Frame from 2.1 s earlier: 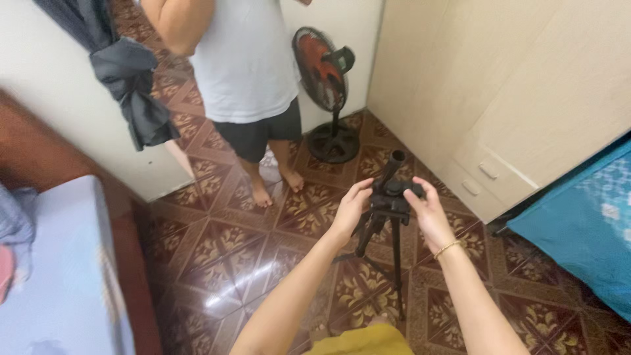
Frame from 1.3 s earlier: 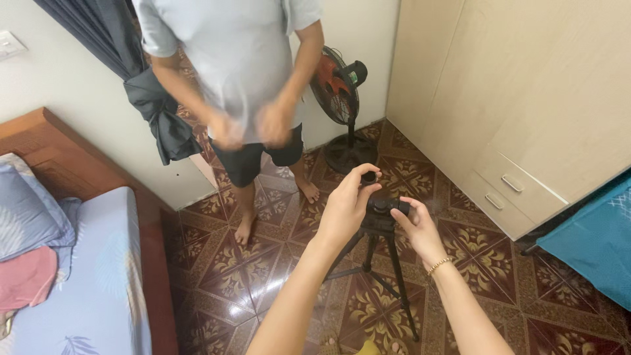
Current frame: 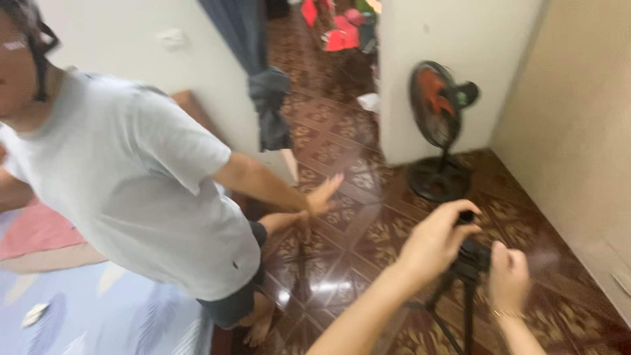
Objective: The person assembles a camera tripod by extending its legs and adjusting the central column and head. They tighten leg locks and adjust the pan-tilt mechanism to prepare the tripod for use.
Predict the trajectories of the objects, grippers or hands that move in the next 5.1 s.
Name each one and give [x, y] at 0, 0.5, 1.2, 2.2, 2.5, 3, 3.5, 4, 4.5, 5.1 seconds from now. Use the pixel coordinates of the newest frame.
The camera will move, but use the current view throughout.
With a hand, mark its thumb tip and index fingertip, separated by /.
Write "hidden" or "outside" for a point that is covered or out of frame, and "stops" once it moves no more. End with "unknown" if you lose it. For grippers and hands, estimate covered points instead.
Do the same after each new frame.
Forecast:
black camera tripod: [461, 281] [455, 274] [440, 272] [431, 273] [432, 271] [422, 267] [398, 244] [387, 226] [382, 215] [395, 251]
left hand: [470, 228]/[470, 209] [465, 223]/[458, 205] [433, 228]/[430, 219] [429, 275]/[418, 265] [421, 277]/[419, 265] [424, 265]/[418, 259] [391, 239]/[383, 224] [382, 229]/[375, 224] [378, 219]/[372, 213] [393, 258]/[387, 249]
right hand: [499, 246]/[497, 259] [472, 230]/[485, 240] [461, 228]/[461, 244] [451, 275]/[466, 255] [439, 270]/[450, 263] [445, 295]/[447, 284] [470, 348]/[467, 337] [447, 301]/[440, 293] [415, 221]/[407, 212] [430, 237]/[414, 230]

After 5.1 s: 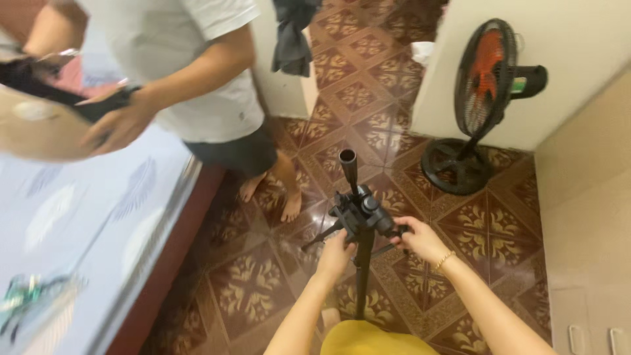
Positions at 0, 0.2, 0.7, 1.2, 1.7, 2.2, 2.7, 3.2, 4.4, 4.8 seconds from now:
black camera tripod: [361, 237] [355, 257] [351, 262] [352, 271] [356, 270] [361, 271] [361, 266] [358, 268] stops
left hand: [353, 243]/[352, 233] [346, 255]/[348, 247] [340, 258]/[334, 245] [354, 263]/[314, 230] [356, 262]/[319, 230] [359, 257]/[321, 225] [348, 253]/[322, 217] [327, 230]/[320, 209] [330, 233]/[323, 214] [332, 232]/[320, 216]
right hand: [405, 237]/[394, 223] [398, 252]/[387, 238] [358, 267]/[357, 214] [365, 258]/[349, 209] [364, 265]/[345, 213] [303, 184]/[319, 198] [307, 181]/[324, 195] stops

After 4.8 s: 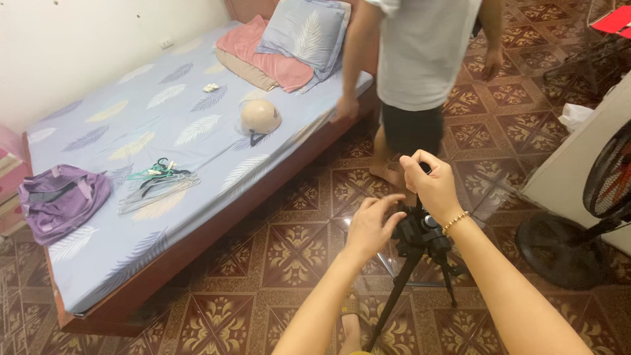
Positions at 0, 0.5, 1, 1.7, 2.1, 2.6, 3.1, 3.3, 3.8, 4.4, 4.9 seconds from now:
black camera tripod: [414, 258] [414, 257] [412, 257] [411, 258] [410, 258] [435, 271] [468, 270] [467, 268] [426, 260] [417, 257] [401, 263]
left hand: [404, 216]/[399, 199] [406, 212]/[397, 202] [404, 209]/[397, 200] [382, 232]/[385, 223] [397, 255]/[398, 243] [422, 269]/[419, 256] [454, 274]/[447, 265] [452, 272]/[446, 261] [410, 260]/[417, 252] [425, 271]/[419, 261] [402, 259]/[398, 261]
right hand: [404, 159]/[411, 175] [405, 159]/[411, 173] [406, 154]/[409, 172] [443, 217]/[436, 210] [433, 263]/[439, 230] [472, 279]/[484, 257] [512, 289]/[522, 280] [511, 298]/[518, 286] [448, 293]/[454, 291] [435, 354]/[436, 341] [468, 329]/[466, 317]

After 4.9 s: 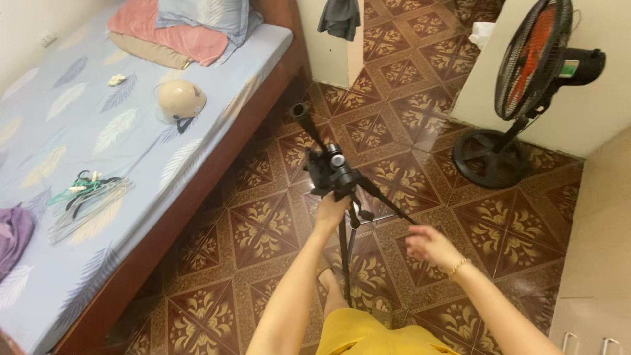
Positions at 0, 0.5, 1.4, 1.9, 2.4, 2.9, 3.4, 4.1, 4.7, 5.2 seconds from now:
black camera tripod: [347, 202] [310, 212] [243, 185] [231, 179] [240, 182] [289, 189] [293, 192] [305, 199] [312, 200] [336, 211]
left hand: [347, 198]/[345, 201] [293, 206]/[295, 206] [135, 185]/[142, 182] [42, 212]/[44, 242] [99, 219]/[113, 237] [226, 221]/[227, 217] [241, 226]/[236, 218] [257, 236]/[250, 228] [274, 235]/[275, 234] [316, 254]/[324, 254]
right hand: [411, 240]/[410, 231] [387, 234]/[384, 227] [337, 187]/[328, 188] [344, 158]/[339, 161] [363, 150]/[357, 152] [378, 169]/[372, 172] [366, 198]/[355, 200] [376, 194]/[369, 204] [374, 196]/[365, 206] [380, 203]/[386, 207]

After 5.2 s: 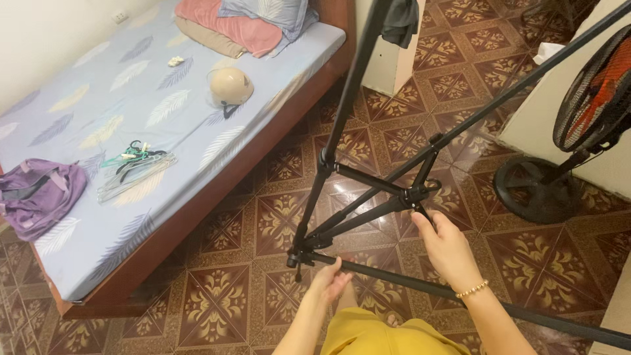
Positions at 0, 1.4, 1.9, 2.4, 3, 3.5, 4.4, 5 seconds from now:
black camera tripod: [365, 217] [365, 228] [374, 232] [380, 233] [389, 236] [385, 239] [358, 207] [308, 227]
left hand: [337, 257]/[344, 258] [364, 267]/[369, 271] [354, 238]/[355, 223] [343, 221]/[354, 213] [350, 218]/[360, 212] [326, 242]/[348, 244] [311, 186]/[316, 188] [296, 189]/[305, 200]
right hand: [416, 217]/[421, 222] [410, 234]/[414, 230] [414, 237]/[417, 235] [417, 235]/[425, 235] [417, 238]/[424, 242] [419, 240]/[427, 243] [428, 221]/[421, 229] [451, 240]/[455, 207]

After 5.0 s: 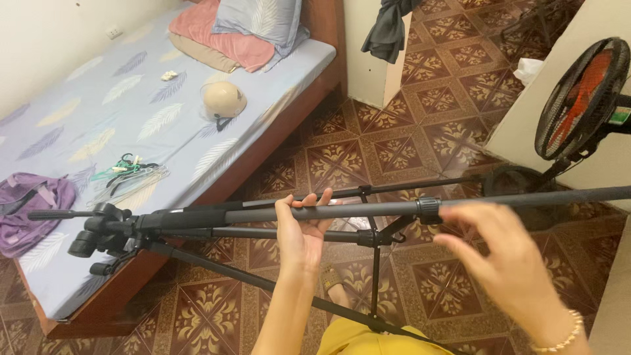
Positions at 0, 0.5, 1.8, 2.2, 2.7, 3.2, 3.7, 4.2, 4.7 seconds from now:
black camera tripod: [301, 235] [295, 238] [251, 235] [249, 247] [243, 251] [247, 251] [247, 249] [274, 253] [274, 251]
left hand: [289, 197]/[298, 208] [287, 203]/[296, 216] [228, 204]/[237, 237] [212, 208]/[225, 241] [209, 208]/[220, 240] [206, 215]/[216, 244] [207, 212]/[217, 240] [246, 220]/[255, 243] [230, 226]/[240, 249]
right hand: [441, 245]/[444, 213] [429, 242]/[432, 207] [411, 245]/[429, 233] [407, 262]/[423, 244] [485, 201]/[476, 203] [435, 209]/[425, 211] [506, 204]/[510, 209] [468, 217]/[449, 213] [413, 234]/[434, 199]

